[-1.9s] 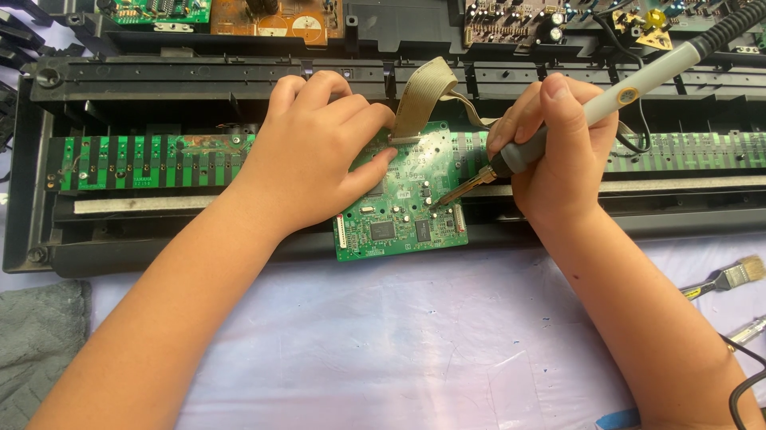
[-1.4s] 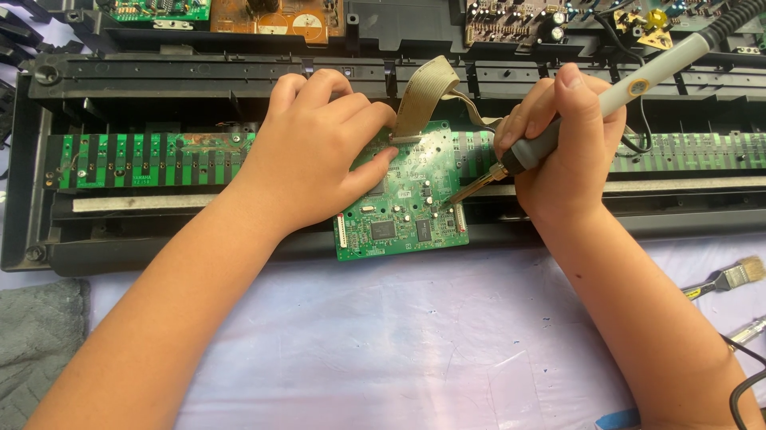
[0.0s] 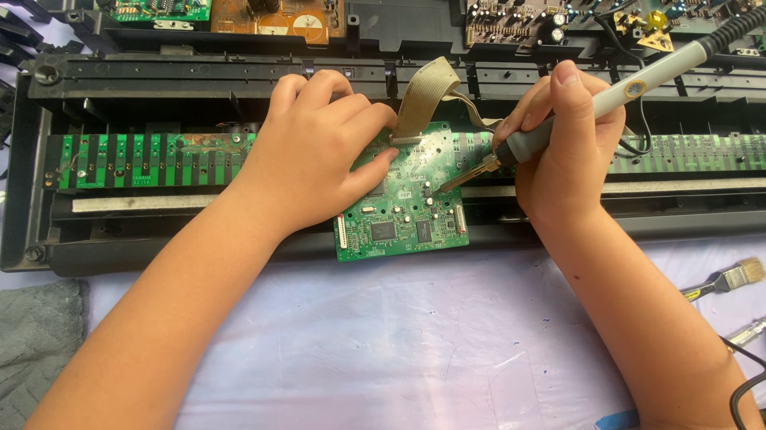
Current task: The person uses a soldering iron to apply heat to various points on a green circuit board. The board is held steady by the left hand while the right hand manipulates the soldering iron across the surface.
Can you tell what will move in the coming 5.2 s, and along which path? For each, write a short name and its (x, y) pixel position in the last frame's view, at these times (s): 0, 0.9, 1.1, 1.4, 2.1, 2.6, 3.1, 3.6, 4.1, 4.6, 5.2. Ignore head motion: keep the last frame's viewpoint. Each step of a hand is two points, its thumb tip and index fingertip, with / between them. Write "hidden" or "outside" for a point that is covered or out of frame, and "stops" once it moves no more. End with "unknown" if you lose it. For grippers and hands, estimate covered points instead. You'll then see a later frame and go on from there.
grey and white soldering iron: (598, 104) (603, 108) (601, 111) (604, 106) (597, 107) (551, 133) (544, 146) (543, 148) (537, 132) (545, 153) (533, 182)
left hand: (391, 154)/(379, 128) (390, 154)/(380, 128) (391, 153)/(379, 128) (391, 154)/(379, 128) (365, 136)/(379, 126) (357, 138)/(379, 124) (355, 136)/(378, 125) (357, 136)/(378, 124) (341, 126)/(365, 117) (328, 119)/(353, 114) (324, 124)/(339, 127)
right hand: (559, 72)/(534, 132) (567, 71)/(539, 131) (567, 74)/(538, 136) (575, 65)/(542, 127) (586, 67)/(539, 122) (499, 110)/(479, 142) (495, 133)/(476, 160) (482, 135)/(472, 163) (476, 113)/(466, 141) (490, 130)/(476, 152) (458, 175)/(454, 185)

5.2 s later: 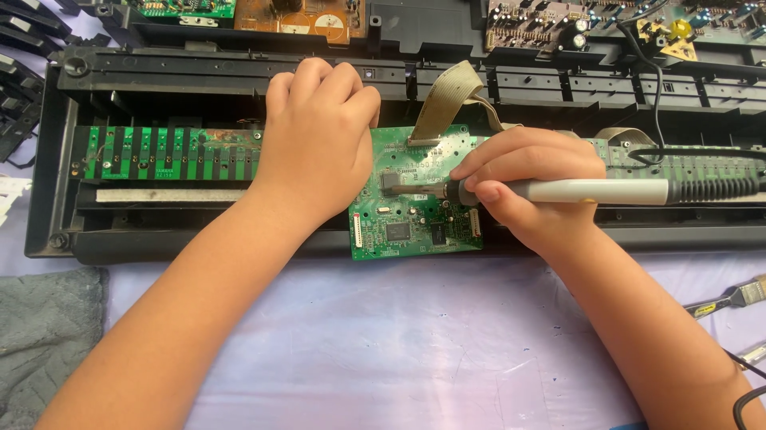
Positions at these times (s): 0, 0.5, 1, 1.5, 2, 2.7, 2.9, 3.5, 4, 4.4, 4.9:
grey and white soldering iron: (554, 190) (547, 205) (555, 196) (571, 177) (561, 178) (564, 172) (569, 167) (570, 166) (556, 174) (533, 186) (533, 187)
right hand: (479, 180)/(473, 190) (473, 191)/(466, 193) (489, 184)/(477, 197) (510, 150)/(488, 182) (496, 163)/(480, 194) (494, 170)/(485, 202) (498, 166)/(486, 198) (499, 166)/(488, 197) (483, 174)/(479, 205) (464, 198)/(462, 209) (462, 198)/(460, 207)

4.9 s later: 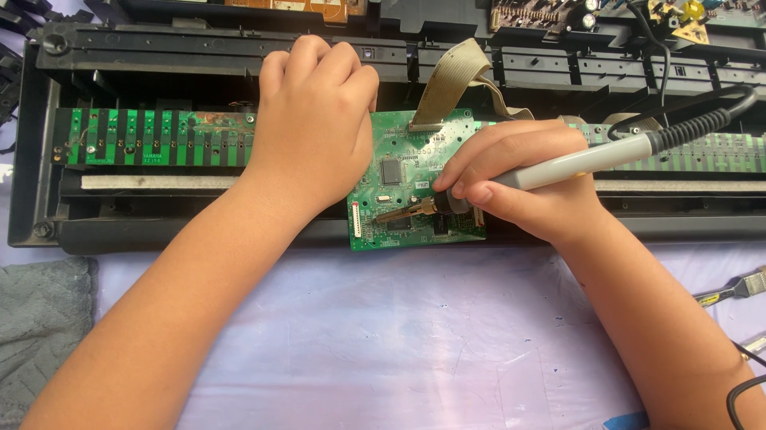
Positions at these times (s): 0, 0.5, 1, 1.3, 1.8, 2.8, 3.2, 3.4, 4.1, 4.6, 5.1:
grey and white soldering iron: (542, 173) (543, 177) (542, 177) (630, 116) (646, 106) (639, 105) (645, 107) (648, 105) (654, 110) (658, 122) (639, 114)
right hand: (467, 185)/(464, 195) (467, 196)/(464, 206) (468, 201)/(463, 209) (572, 101)/(541, 155) (605, 83)/(572, 142) (597, 82)/(564, 144) (620, 80)/(573, 142) (630, 78)/(576, 141) (634, 78)/(580, 144) (626, 94)/(579, 156) (611, 87)/(565, 154)

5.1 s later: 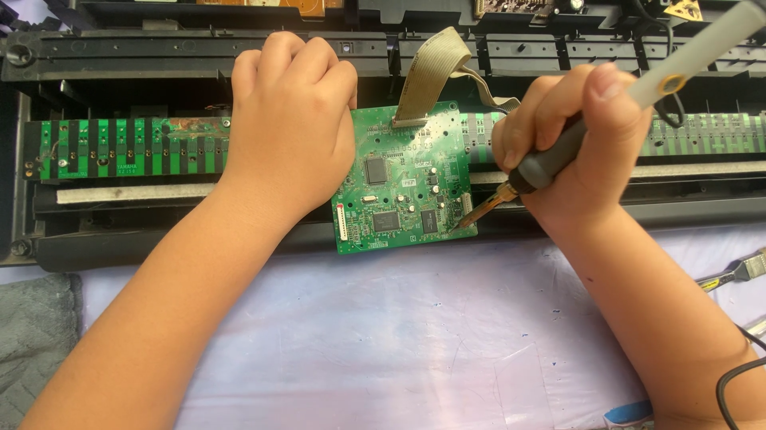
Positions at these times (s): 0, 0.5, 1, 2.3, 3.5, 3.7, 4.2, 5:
grey and white soldering iron: (627, 100) (620, 101) (618, 101) (639, 89) (643, 87) (644, 87) (645, 83) (649, 82)
right hand: (596, 73)/(553, 145) (584, 76)/(545, 146) (585, 76)/(545, 145) (604, 60)/(558, 132) (621, 49)/(569, 119) stops

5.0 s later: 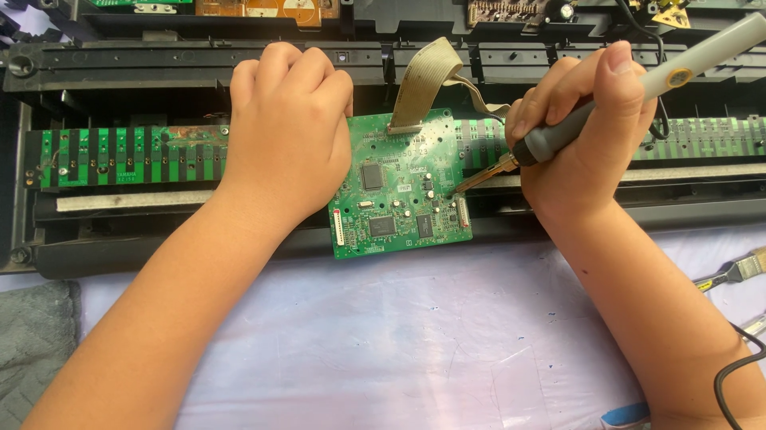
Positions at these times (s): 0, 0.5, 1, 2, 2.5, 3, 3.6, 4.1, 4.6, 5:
grey and white soldering iron: (634, 90) (630, 87) (626, 87) (584, 86) (614, 78) (605, 84) (572, 99) stops
right hand: (610, 54)/(563, 124) (615, 50)/(562, 120) (611, 45)/(558, 117) (563, 54)/(528, 117) (617, 40)/(548, 104) (623, 50)/(539, 94) (544, 61)/(498, 116) (527, 70)/(489, 119) (532, 70)/(494, 119) (535, 69)/(495, 120)

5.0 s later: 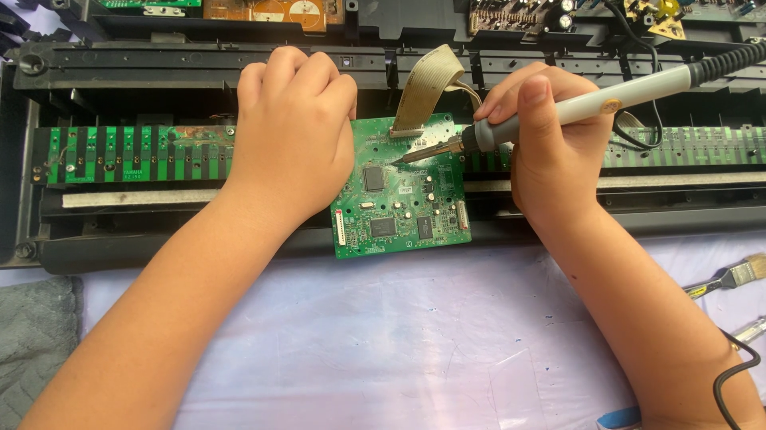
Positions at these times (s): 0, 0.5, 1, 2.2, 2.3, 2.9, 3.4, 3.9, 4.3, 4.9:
grey and white soldering iron: (567, 110) (567, 109) (572, 105) (579, 102) (579, 101) (546, 125) (540, 129) (545, 124) (551, 124) (557, 125)
right hand: (533, 76)/(495, 125) (533, 76)/(496, 124) (540, 72)/(500, 122) (553, 65)/(508, 120) (554, 65)/(508, 119) (495, 97)/(475, 120) (479, 104)/(465, 127) (485, 99)/(470, 122) (490, 96)/(474, 123) (501, 95)/(480, 123)

